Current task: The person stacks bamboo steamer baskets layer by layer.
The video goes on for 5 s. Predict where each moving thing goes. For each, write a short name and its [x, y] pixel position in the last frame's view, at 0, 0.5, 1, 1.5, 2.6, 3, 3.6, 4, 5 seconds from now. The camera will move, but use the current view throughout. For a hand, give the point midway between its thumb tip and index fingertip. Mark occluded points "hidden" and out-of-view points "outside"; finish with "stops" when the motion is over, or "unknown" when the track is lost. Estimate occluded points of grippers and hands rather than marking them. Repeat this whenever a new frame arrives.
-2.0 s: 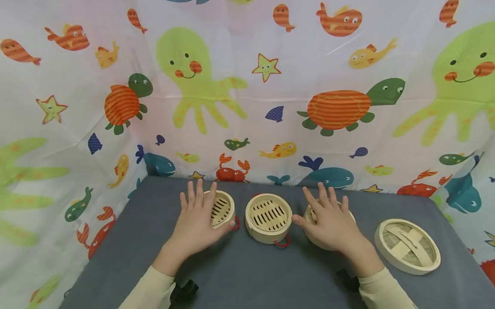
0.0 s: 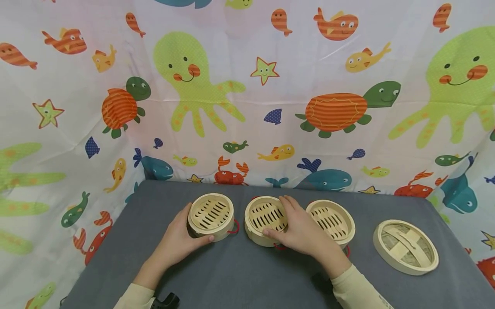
bamboo steamer basket: [268, 221] [268, 220] [267, 220] [268, 220] [263, 208] [256, 203] [249, 199] [240, 200] [225, 204]
right hand: [273, 212] [273, 215] [272, 216] [272, 216] [269, 202] [261, 199] [254, 195] [246, 197] [232, 200]

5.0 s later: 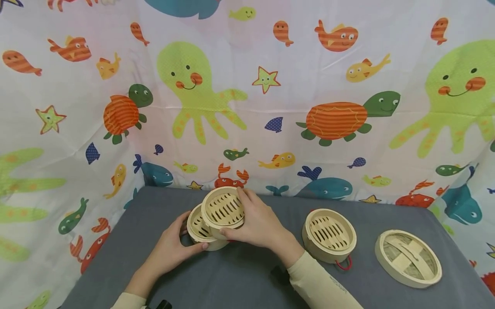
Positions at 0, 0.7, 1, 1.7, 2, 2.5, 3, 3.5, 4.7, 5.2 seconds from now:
bamboo steamer basket: [225, 211] [216, 213] [213, 213] [208, 214] stops
right hand: [231, 207] [223, 207] [221, 208] [215, 208] [216, 207] [215, 208] [214, 208] [215, 207] [235, 201] [242, 201]

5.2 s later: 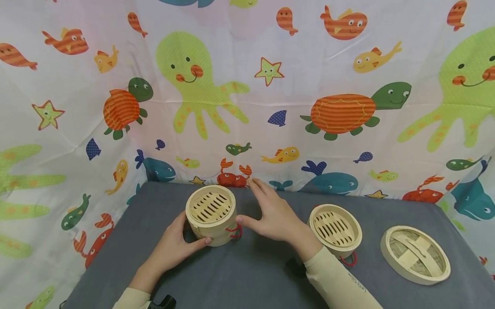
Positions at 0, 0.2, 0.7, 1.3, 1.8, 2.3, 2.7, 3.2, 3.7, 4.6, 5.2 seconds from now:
right hand: [245, 197] [246, 198] [254, 199] [263, 200] [277, 203] [284, 205] [292, 206] [304, 208] [309, 209] [321, 215] [323, 222]

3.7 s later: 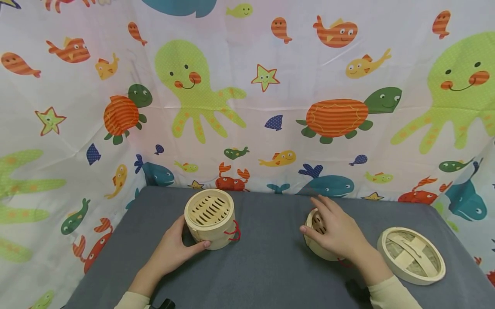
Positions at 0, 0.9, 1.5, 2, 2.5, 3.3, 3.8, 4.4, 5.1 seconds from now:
bamboo steamer basket: [331, 233] [331, 233] [331, 233] [331, 233] [330, 234] [330, 234] [327, 231] [323, 229] [313, 230]
right hand: [307, 211] [318, 217] [320, 224] [325, 226] [329, 226] [329, 225] [326, 222] [322, 221] [312, 221]

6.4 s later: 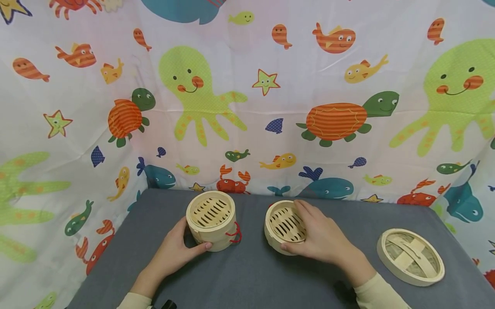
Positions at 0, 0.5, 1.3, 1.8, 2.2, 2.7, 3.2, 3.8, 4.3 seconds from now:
bamboo steamer basket: [289, 227] [281, 221] [273, 210] [266, 206] [261, 206] [252, 208] [247, 205] [241, 202] [237, 199]
right hand: [289, 220] [282, 214] [275, 204] [269, 202] [263, 202] [254, 203] [247, 199] [243, 196] [238, 193]

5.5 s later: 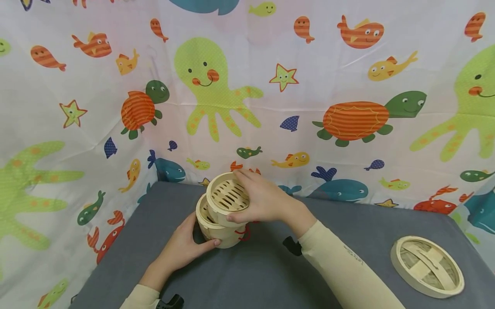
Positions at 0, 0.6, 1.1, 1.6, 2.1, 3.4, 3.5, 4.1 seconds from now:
bamboo steamer basket: [230, 198] [222, 199] stops
right hand: [232, 191] [225, 192] [221, 192] unknown

